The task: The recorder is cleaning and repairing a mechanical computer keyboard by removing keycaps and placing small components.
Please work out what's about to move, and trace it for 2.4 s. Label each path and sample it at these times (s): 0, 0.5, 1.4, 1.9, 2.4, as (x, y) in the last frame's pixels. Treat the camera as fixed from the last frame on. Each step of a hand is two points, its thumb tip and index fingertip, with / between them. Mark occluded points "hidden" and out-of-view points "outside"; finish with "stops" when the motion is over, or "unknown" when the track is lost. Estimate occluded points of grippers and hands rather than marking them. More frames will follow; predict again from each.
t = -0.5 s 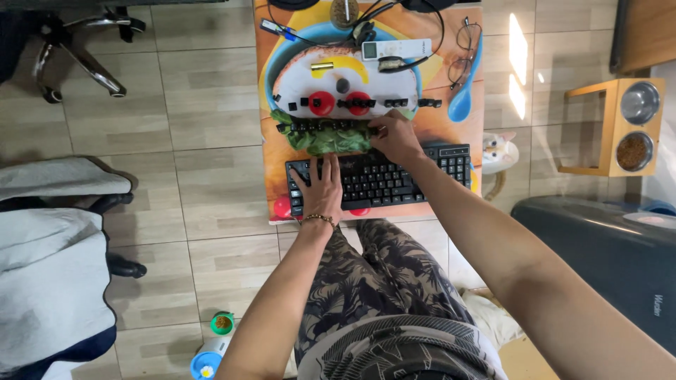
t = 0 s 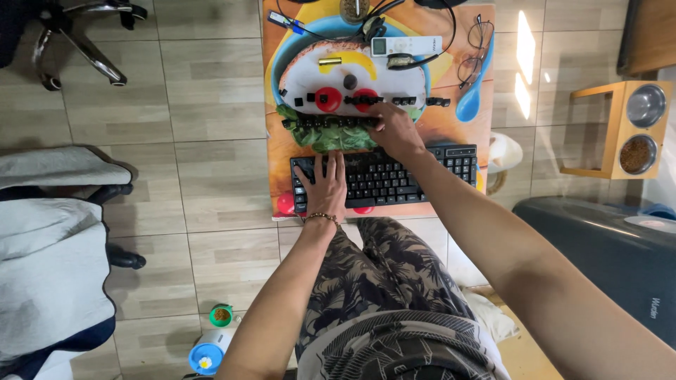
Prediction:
black keycap: (373, 123) (360, 167) hidden hidden hidden
left hand: (340, 209)/(339, 154) (360, 209)/(351, 155) (359, 212)/(350, 158) (355, 210)/(351, 156) (362, 209)/(353, 154)
right hand: (374, 132)/(370, 113) (364, 174)/(361, 164) (365, 177)/(368, 163) (379, 143)/(379, 134) (367, 132)/(363, 115)

